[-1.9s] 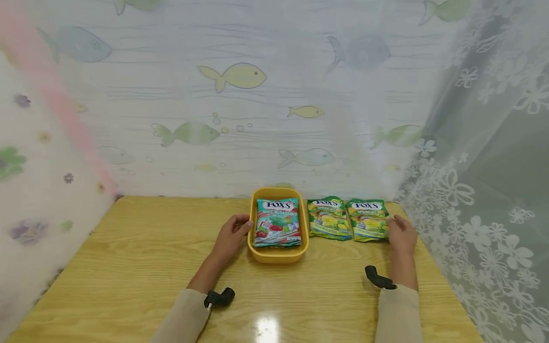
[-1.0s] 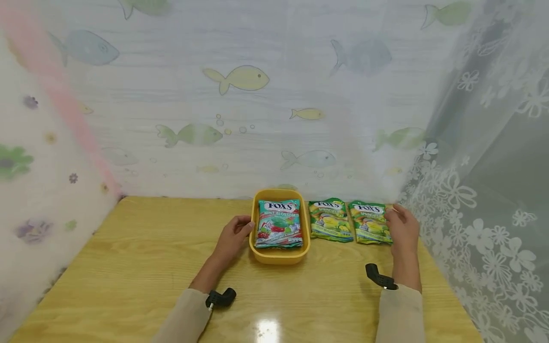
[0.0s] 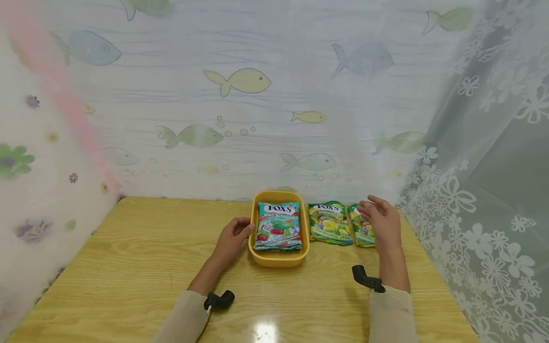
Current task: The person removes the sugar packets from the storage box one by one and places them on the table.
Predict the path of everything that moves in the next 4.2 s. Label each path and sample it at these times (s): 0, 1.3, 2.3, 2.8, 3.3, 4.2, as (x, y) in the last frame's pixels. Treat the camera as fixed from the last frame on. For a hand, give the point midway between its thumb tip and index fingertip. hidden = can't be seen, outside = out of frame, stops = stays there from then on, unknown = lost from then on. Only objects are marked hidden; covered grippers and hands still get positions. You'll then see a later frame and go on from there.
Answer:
right hand: (366, 199) (343, 196) (328, 197) (319, 197) (310, 200) (292, 209)

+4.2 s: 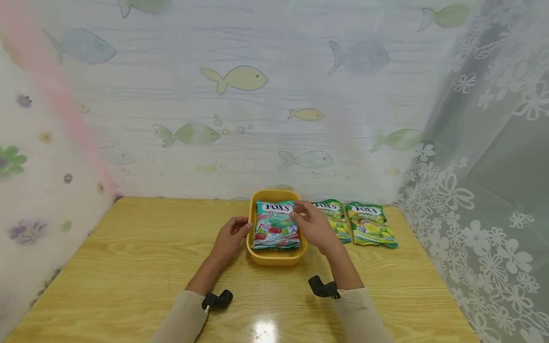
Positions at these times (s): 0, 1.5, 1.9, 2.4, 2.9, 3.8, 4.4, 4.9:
right hand: (289, 208) (279, 219) (278, 220) (279, 219) (283, 218) stops

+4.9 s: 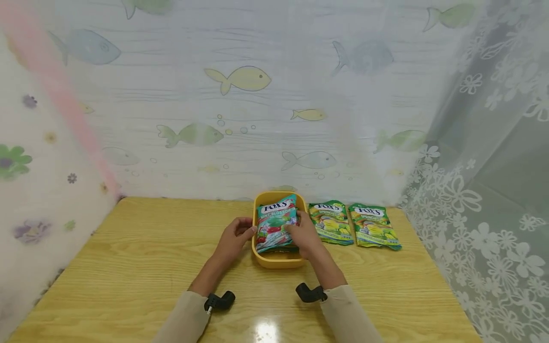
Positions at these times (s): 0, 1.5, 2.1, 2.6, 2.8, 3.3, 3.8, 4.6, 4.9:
teal Fox's mint candy packet: (278, 224) (284, 217) (291, 217) (297, 219) (302, 220) (309, 225) (319, 233) (332, 250) (338, 258)
right hand: (288, 217) (298, 212) (306, 212) (313, 215) (318, 216) (323, 221) (328, 229) (340, 241) (348, 247)

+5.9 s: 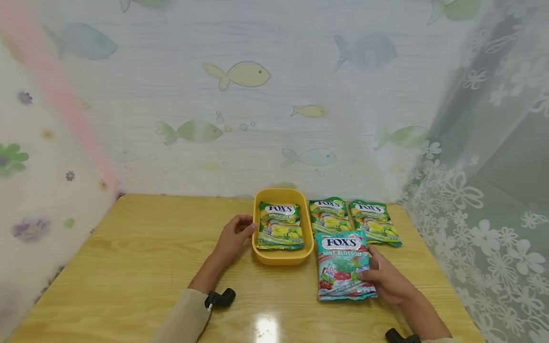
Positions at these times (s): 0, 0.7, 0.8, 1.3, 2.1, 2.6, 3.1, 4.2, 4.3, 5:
teal Fox's mint candy packet: (345, 266) (337, 268) (335, 267) (332, 268) (336, 272) stops
right hand: (354, 257) (347, 259) (346, 260) (348, 261) (357, 255) (352, 245) (346, 240) (324, 227) (322, 226) (304, 223)

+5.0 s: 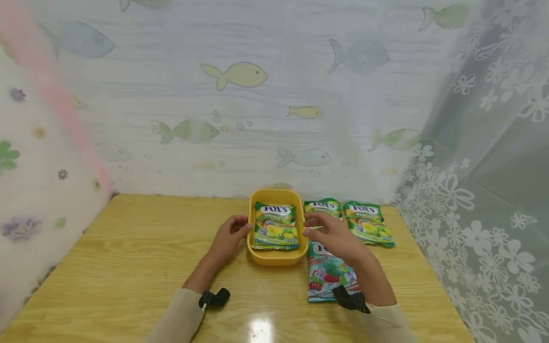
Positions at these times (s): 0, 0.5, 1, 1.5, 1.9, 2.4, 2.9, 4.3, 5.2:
right hand: (301, 224) (296, 222) (291, 219) (286, 215) (285, 214) (283, 212) (281, 212) (282, 215) (282, 217)

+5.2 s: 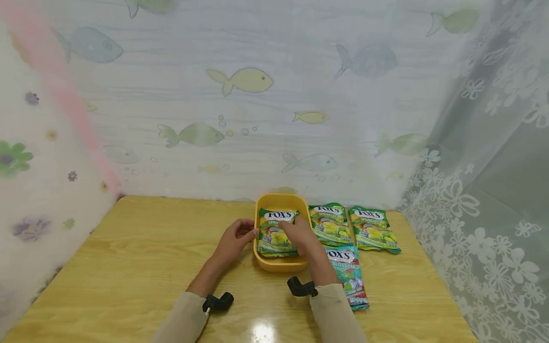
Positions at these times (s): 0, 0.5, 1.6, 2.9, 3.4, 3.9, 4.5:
green Fox's candy packet: (280, 232) (280, 233) (278, 230) (277, 227) (278, 224) (281, 218) (284, 216)
right hand: (287, 219) (285, 225) (287, 219) (282, 220) (289, 216) (299, 212) (299, 212)

